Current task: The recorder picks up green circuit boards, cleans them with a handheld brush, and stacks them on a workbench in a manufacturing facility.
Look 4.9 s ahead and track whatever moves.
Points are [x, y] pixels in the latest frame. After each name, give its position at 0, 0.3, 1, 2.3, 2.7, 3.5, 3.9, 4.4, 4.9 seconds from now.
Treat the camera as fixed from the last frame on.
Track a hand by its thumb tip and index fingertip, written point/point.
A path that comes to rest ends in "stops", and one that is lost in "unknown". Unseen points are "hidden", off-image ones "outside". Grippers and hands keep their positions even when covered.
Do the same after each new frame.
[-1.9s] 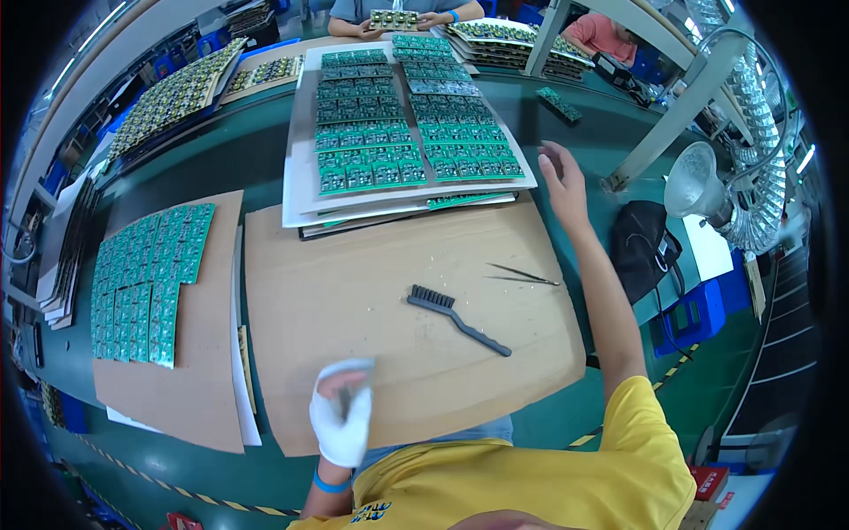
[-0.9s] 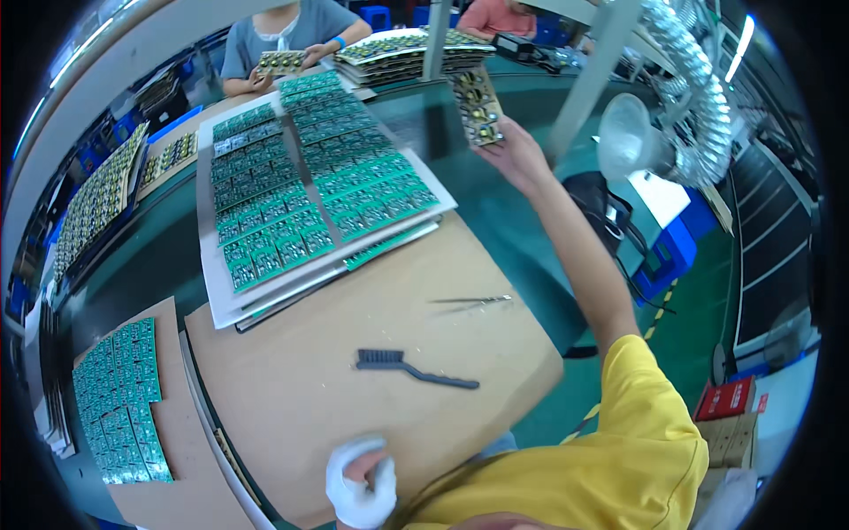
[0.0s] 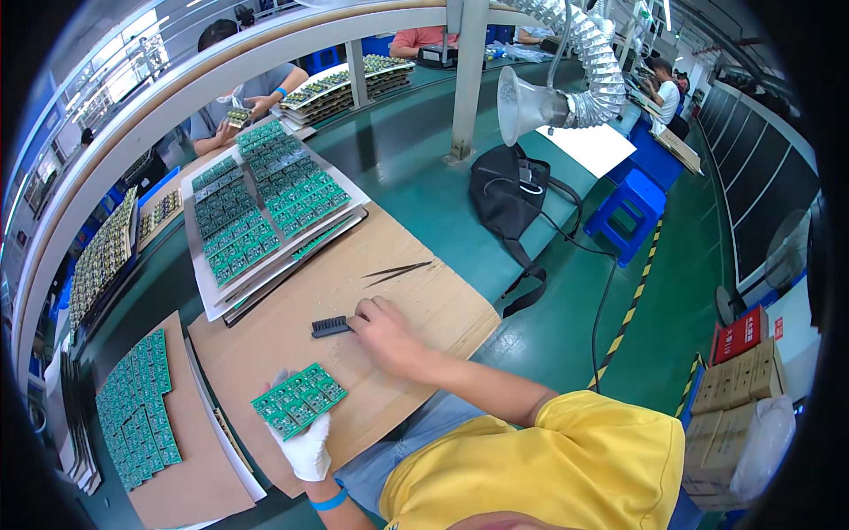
green circuit board with yellow components: [300, 400] [303, 405] [313, 399] [299, 399] [295, 404] [294, 374] [312, 393] [300, 398] [335, 322]
black handheld brush: [348, 325] [342, 338] [322, 411] [338, 392] [395, 292] stops
left hand: [325, 409]/[267, 381] [332, 416]/[270, 391] [347, 404]/[289, 389] [336, 404]/[277, 390] [287, 412]/[272, 396] [288, 399]/[277, 384] [316, 403]/[283, 383] [310, 404]/[268, 376] [264, 282]/[236, 244]
right hand: [358, 336]/[349, 319] [351, 342]/[342, 331] [341, 408]/[306, 412] [350, 372]/[328, 371] [370, 345]/[348, 324] [337, 389]/[322, 345] [340, 393]/[324, 359] [338, 401]/[313, 382] [370, 326]/[337, 330]

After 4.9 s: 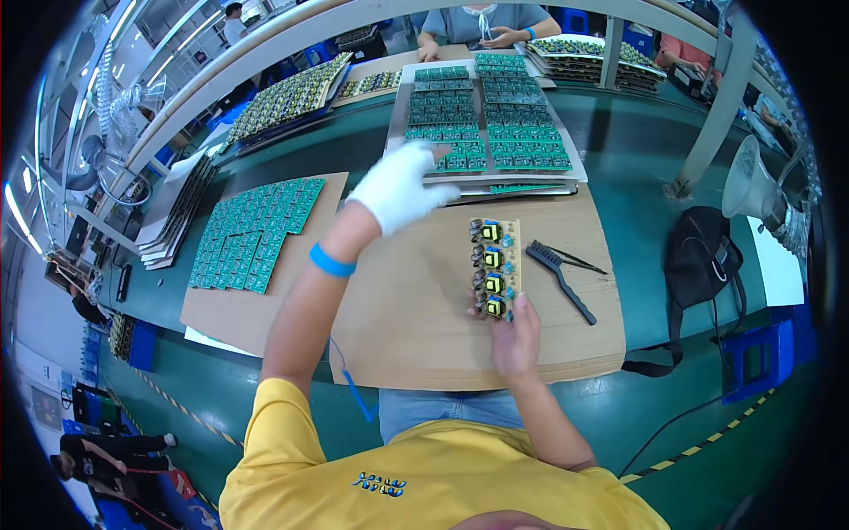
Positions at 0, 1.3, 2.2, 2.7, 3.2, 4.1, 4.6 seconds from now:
green circuit board with yellow components: [495, 269] [492, 269] [458, 191] [451, 157] stops
green circuit board panel: [454, 158] [453, 137] [446, 137] stops
green circuit board panel: [531, 156] [531, 156] [531, 156] [531, 156] [531, 156] [533, 139] [533, 129]
left hand: [454, 195]/[444, 146] [460, 155]/[457, 122] [451, 228]/[454, 182] [455, 180]/[448, 144] [474, 198]/[454, 152] [479, 238]/[472, 239] [481, 241]/[471, 244]
right hand: [522, 294]/[491, 277] [521, 291]/[491, 277] [469, 310]/[506, 271] [470, 313]/[479, 288] [474, 313]/[478, 290] [548, 149]/[549, 129] [543, 141]/[548, 121]

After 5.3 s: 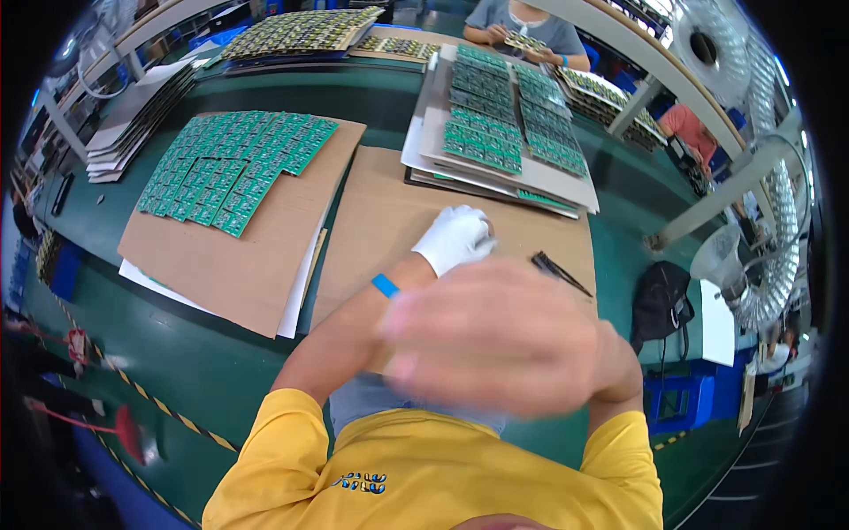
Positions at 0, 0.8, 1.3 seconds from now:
left hand: [493, 242]/[483, 243] [454, 218]/[442, 209] [272, 221]/[247, 210]
right hand: [449, 366]/[415, 359] [525, 320]/[520, 328] [517, 328]/[508, 327]

